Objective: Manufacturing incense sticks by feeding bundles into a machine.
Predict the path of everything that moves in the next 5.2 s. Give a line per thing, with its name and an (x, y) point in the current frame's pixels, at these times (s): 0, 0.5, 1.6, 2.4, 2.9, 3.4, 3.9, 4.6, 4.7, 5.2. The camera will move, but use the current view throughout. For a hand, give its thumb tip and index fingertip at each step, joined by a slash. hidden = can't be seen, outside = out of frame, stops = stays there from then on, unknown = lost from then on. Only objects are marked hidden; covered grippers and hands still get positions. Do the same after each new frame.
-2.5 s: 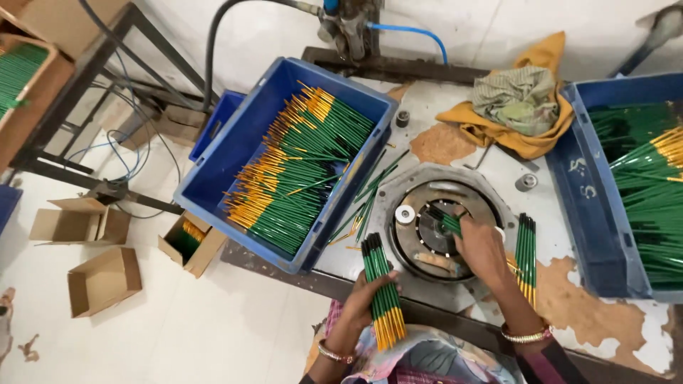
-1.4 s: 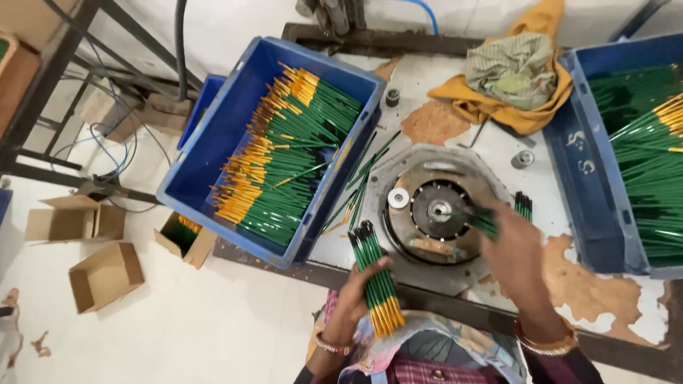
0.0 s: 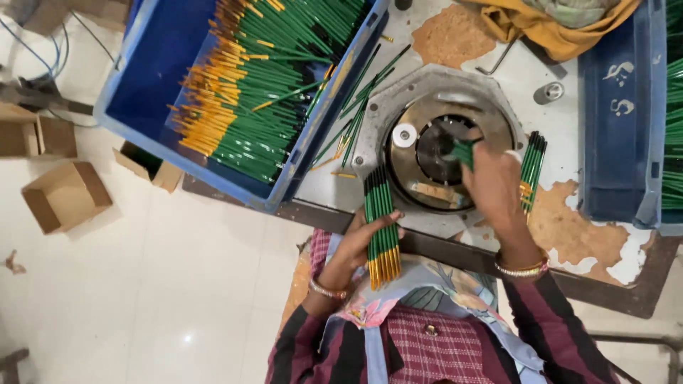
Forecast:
bundle of green gold-tipped sticks: (381, 227) (372, 225) (374, 216) (384, 215) (377, 218) (385, 214) (370, 218) (372, 205) (371, 212) (382, 201)
small bunch of green gold-tipped sticks: (465, 155) (452, 153) (455, 146) (471, 144) (468, 147) (440, 202) (559, 163) (472, 143) (471, 142) (457, 170)
left hand: (392, 218)/(388, 208) (386, 215)/(386, 204) (379, 202)/(379, 196) (398, 208)/(396, 192) (389, 201)/(387, 194) (404, 217)/(399, 203) (386, 207)/(382, 195) (381, 203)/(383, 193) (384, 210)/(387, 196) (399, 216)/(397, 199)
right hand: (466, 161)/(478, 139) (454, 162)/(454, 145) (454, 159)/(458, 142) (465, 145)/(485, 146) (463, 153)/(474, 142) (427, 186)/(431, 168) (518, 147)/(527, 146) (453, 145)/(470, 138) (453, 141)/(474, 137) (438, 154)/(458, 151)

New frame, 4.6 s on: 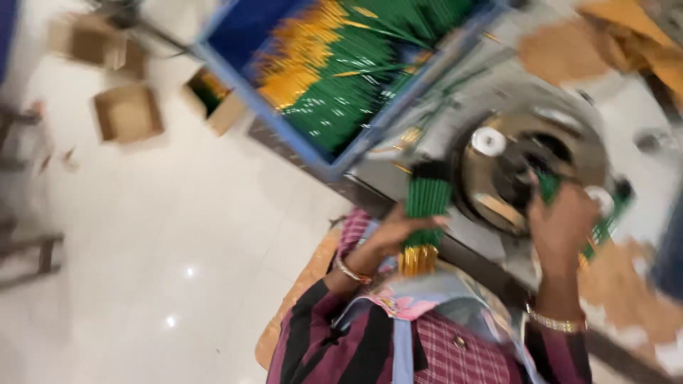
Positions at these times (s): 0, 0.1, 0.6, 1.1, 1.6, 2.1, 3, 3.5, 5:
bundle of green gold-tipped sticks: (425, 219) (424, 225) (438, 218) (432, 219) (426, 219) (429, 219) (437, 215) (413, 219) (420, 237)
small bunch of green gold-tipped sticks: (549, 188) (549, 186) (529, 211) (550, 177) (549, 193) (566, 170) (544, 203) (587, 216) (515, 222)
left hand: (436, 220)/(439, 211) (439, 227)/(443, 215) (452, 238)/(453, 221) (446, 220)/(449, 204) (442, 213)/(444, 199) (445, 210)/(448, 197) (455, 232)/(461, 213) (434, 227)/(437, 207) (439, 240)/(438, 223)
right hand: (528, 185)/(548, 182) (529, 180)/(552, 183) (516, 188)/(534, 192) (537, 182)/(559, 185) (517, 173)/(541, 178) (549, 182)/(574, 185) (504, 200)/(527, 197) (516, 215)/(533, 211) (483, 213)/(480, 217)

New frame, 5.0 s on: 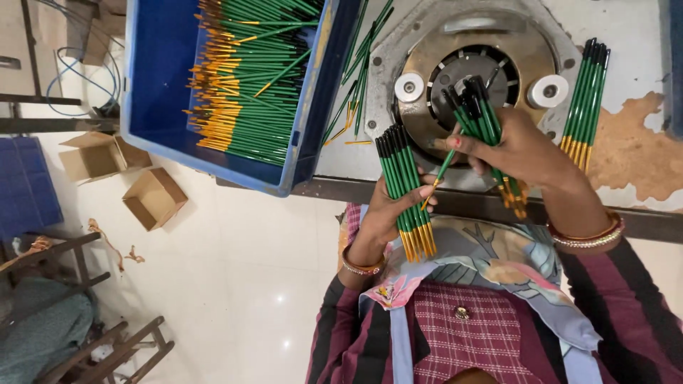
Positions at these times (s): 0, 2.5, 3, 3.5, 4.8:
left hand: (424, 189)/(419, 172) (282, 13)/outside (280, 54)/(281, 22) (280, 46)/(279, 35) unknown

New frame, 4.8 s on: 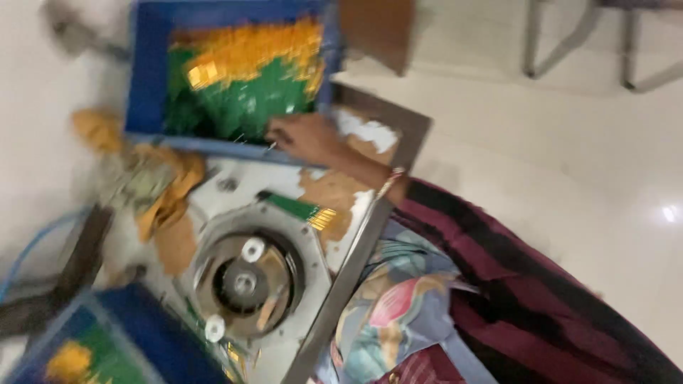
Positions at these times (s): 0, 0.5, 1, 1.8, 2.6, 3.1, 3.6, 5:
thick bundle of green gold-tipped sticks: hidden outside outside outside outside (323, 382) (329, 374) (310, 375)
small bunch of green gold-tipped sticks: hidden hidden hidden hidden hidden hidden (300, 302) (281, 215)

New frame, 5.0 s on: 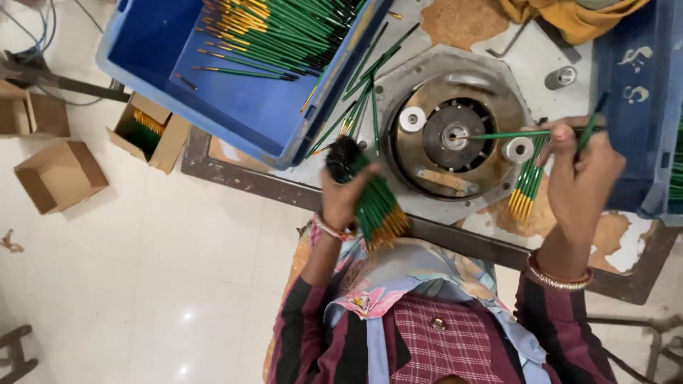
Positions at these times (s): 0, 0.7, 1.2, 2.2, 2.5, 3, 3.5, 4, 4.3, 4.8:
thick bundle of green gold-tipped sticks: (368, 195) (376, 210) (382, 215) (368, 208) (372, 205) (372, 196) (370, 202) (383, 199) (368, 189) (370, 206)
small bunch of green gold-tipped sticks: (585, 137) (476, 137) (515, 147) (480, 134) (477, 138) (562, 139) (472, 129) (443, 176) (557, 160) (467, 127)
left hand: (382, 179)/(375, 169) (390, 194)/(382, 174) (408, 211)/(403, 180) (374, 187)/(364, 168) (386, 187)/(381, 173) (390, 184)/(381, 165) (380, 184)/(371, 167) (404, 194)/(400, 169) (388, 177)/(381, 163) (383, 191)/(377, 172)
right hand: (528, 154)/(520, 156) (465, 137)/(471, 135) (485, 138)/(479, 135) (475, 135)/(479, 120) (468, 138)/(468, 130) (516, 149)/(507, 145) (472, 136)/(477, 127) (442, 162)/(446, 148) (483, 146)/(481, 145) (466, 140)/(470, 128)

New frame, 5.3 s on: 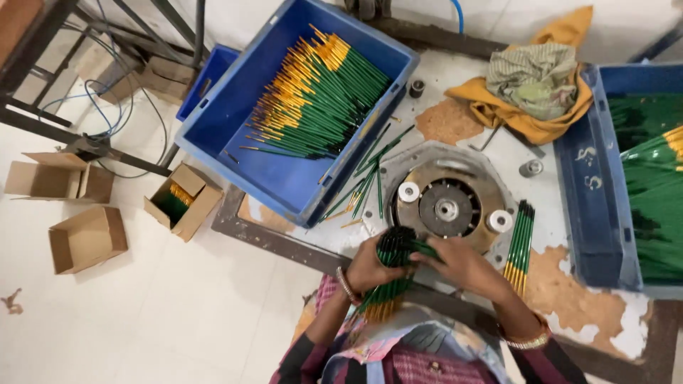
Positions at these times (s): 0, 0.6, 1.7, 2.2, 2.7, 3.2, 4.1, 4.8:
thick bundle of green gold-tipped sticks: (388, 273) (370, 279) (371, 280) (369, 280) (388, 295) (338, 289) (362, 289) (366, 291)
small bunch of green gold-tipped sticks: (427, 252) (480, 221) (461, 222) (490, 236) (468, 236) (435, 272) (554, 258) (464, 253)
left hand: (409, 267)/(406, 236) (383, 258)/(375, 246) (385, 267)/(379, 256) (385, 268)/(379, 253) (401, 282)/(400, 261) (347, 268)/(343, 258) (370, 260)/(369, 256) (379, 273)/(374, 255)
right hand: (424, 250)/(429, 245) (470, 224)/(476, 209) (460, 229)/(464, 214) (463, 230)/(467, 226) (447, 227)/(450, 238) (418, 260)/(414, 264) (512, 230)/(515, 232) (460, 236)/(456, 223)

